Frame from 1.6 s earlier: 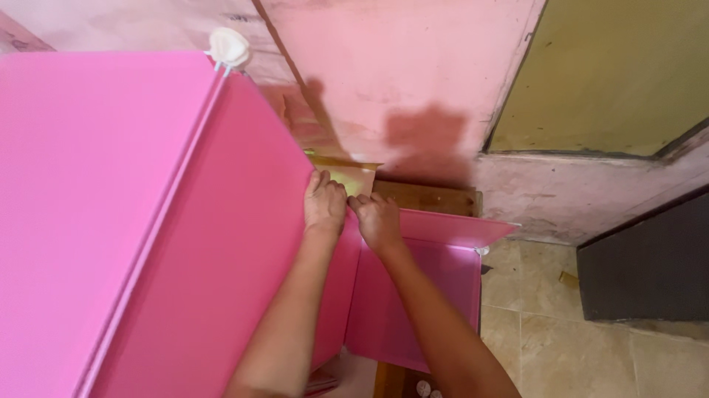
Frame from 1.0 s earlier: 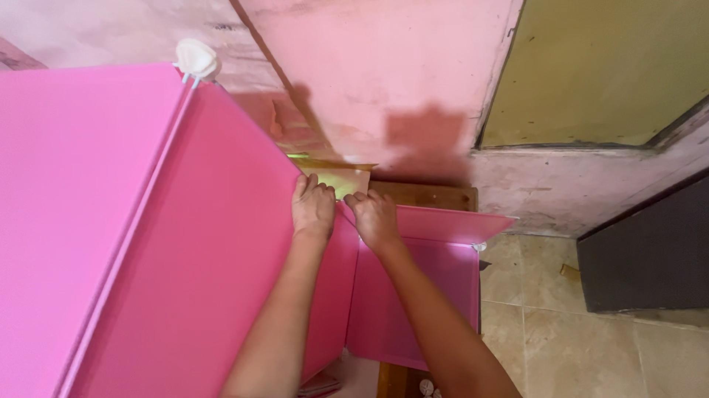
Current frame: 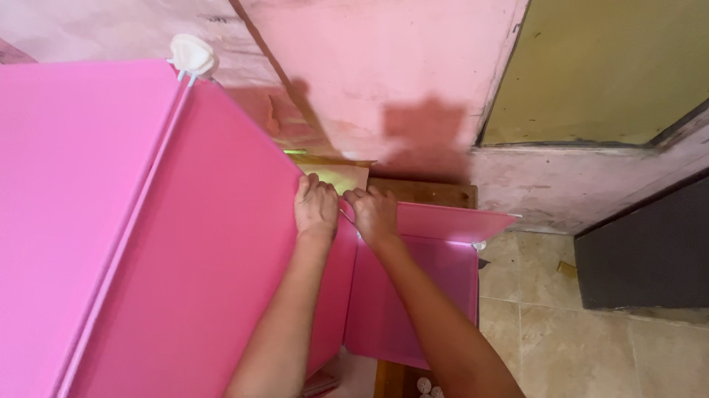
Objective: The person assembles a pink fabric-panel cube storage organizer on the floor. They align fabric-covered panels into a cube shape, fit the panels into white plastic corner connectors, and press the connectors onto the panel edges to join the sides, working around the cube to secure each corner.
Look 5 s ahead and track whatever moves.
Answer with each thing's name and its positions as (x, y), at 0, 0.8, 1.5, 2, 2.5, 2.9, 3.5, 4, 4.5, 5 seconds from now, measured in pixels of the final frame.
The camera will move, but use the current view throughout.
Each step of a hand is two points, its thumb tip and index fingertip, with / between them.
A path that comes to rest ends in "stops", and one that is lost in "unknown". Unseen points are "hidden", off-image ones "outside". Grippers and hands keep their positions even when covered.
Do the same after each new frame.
left hand: (324, 203)/(322, 195) (326, 201)/(324, 197) (328, 202)/(327, 201) (327, 200)/(325, 199) (328, 203)/(327, 202) (328, 201)/(327, 201) (330, 205)/(328, 206) (336, 205)/(332, 204) (338, 201)/(334, 204) (349, 237)/(339, 211)

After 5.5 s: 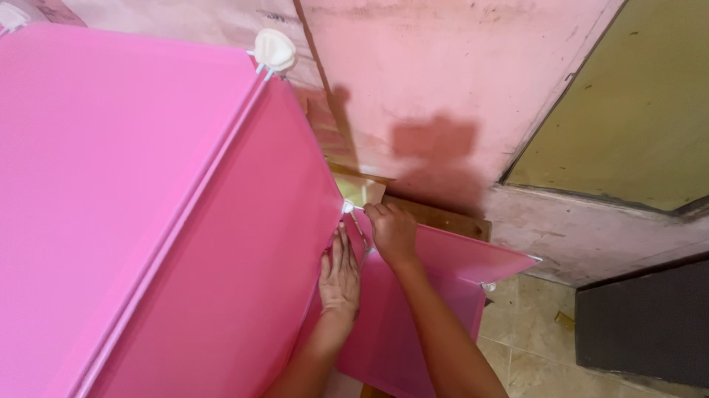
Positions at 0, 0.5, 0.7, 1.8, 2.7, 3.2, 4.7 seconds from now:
pink translucent square panel: (448, 253) (448, 254) (449, 255) (423, 252) (435, 252) stops
left hand: (347, 263)/(343, 234) (358, 209)/(350, 203) (361, 213)/(356, 214) (445, 268)/(465, 250) (373, 345)/(376, 334) (377, 341)/(367, 314) (433, 327)/(442, 312)
right hand: (368, 215)/(366, 212) (373, 218)/(371, 215) (374, 220)/(369, 213) (446, 294)/(443, 282) (432, 337)/(443, 323) (388, 353)/(404, 314) (465, 359)/(477, 351)

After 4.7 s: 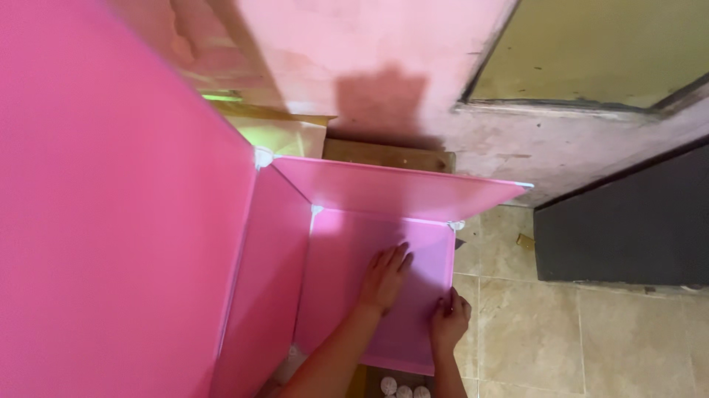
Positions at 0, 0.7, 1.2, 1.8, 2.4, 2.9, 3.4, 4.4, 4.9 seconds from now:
left hand: (403, 274)/(410, 256) (459, 237)/(460, 226) (468, 233)/(466, 228) (466, 234)/(463, 232) (417, 290)/(421, 277) (384, 353)/(387, 344) outside/(336, 372) outside outside
right hand: (441, 300)/(453, 290) (454, 286)/(457, 274) (461, 286)/(463, 267) (457, 285)/(459, 264) (448, 319)/(451, 301) (400, 340)/(396, 321) (341, 389)/(325, 366) outside outside

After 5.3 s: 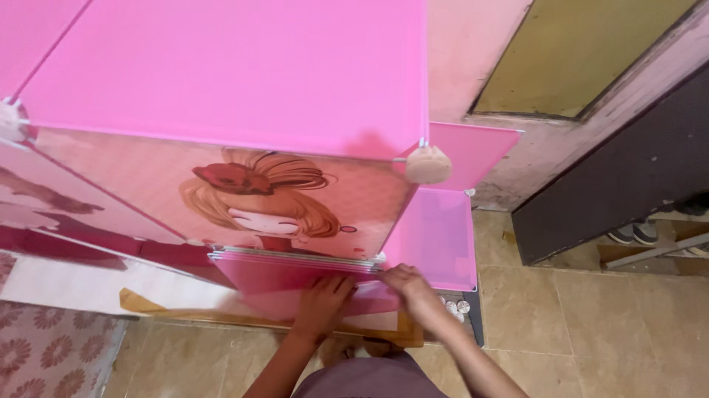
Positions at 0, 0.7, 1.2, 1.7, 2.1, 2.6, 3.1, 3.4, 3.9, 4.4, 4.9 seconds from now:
pink translucent square panel: (305, 290) (502, 306) (510, 264) (500, 240) (497, 238) (498, 238) (497, 239) (497, 237) (497, 238) (494, 233) (488, 238)
left hand: (350, 293)/(353, 276) (478, 299)/(496, 282) (526, 217)/(539, 207) (539, 195)/(545, 177) (536, 193)/(539, 177) (536, 191)/(540, 176) (535, 193)/(540, 174) (535, 192)/(539, 174) (534, 193)/(539, 173) (504, 153)/(513, 135) (521, 147)/(518, 148)
right hand: (400, 290)/(380, 273) (540, 303)/(535, 300) (545, 271)/(554, 235) (538, 254)/(550, 216) (535, 252)/(545, 215) (535, 249)/(545, 214) (534, 250)/(543, 214) (534, 248)/(543, 213) (532, 250)/(541, 214) (527, 218)/(528, 210) (519, 210)/(519, 212)

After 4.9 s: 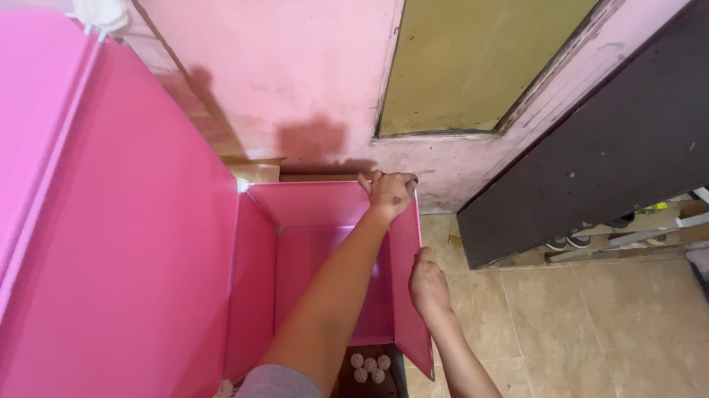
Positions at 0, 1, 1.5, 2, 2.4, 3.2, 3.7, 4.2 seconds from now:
white round plastic connector: (383, 362) (383, 362) (383, 362) (383, 362) (383, 362) (383, 362) (383, 362) (390, 348)
left hand: (416, 183)/(416, 180) (418, 193)/(412, 193) (400, 213)/(403, 191) (361, 268)/(369, 255) (328, 289)/(334, 280) (361, 334)/(367, 332) (378, 344)/(381, 343) (390, 331)/(387, 326)
right hand: (419, 259)/(422, 259) (418, 255)/(421, 254) (411, 266)/(421, 262) (391, 291)/(408, 258) (374, 307)/(383, 279) (387, 370)/(385, 367) (402, 361)/(405, 347) (396, 357)/(397, 340)

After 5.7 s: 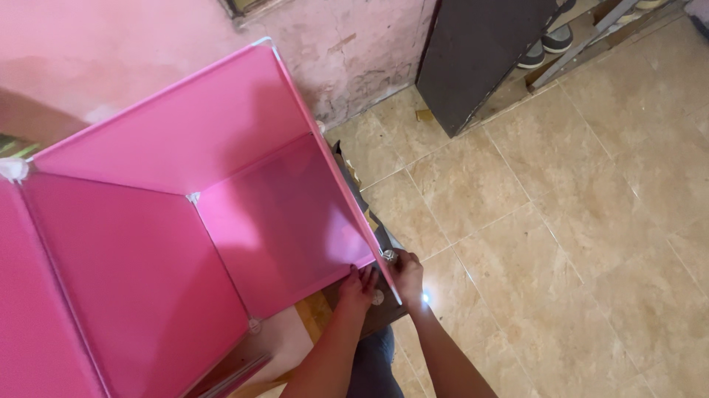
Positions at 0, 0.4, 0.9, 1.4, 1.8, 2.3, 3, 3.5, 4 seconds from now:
pink translucent square panel: (336, 182) (336, 182) (336, 182) (336, 182) (336, 182) (333, 187) (359, 190) (390, 182) (416, 191)
left hand: (352, 264)/(358, 262) (355, 263)/(358, 261) (357, 263)/(358, 262) (357, 264)/(360, 262) (358, 265)/(359, 264) (361, 266)/(358, 263) (389, 273)/(378, 256) (401, 274)/(390, 253) (418, 289)/(414, 266)

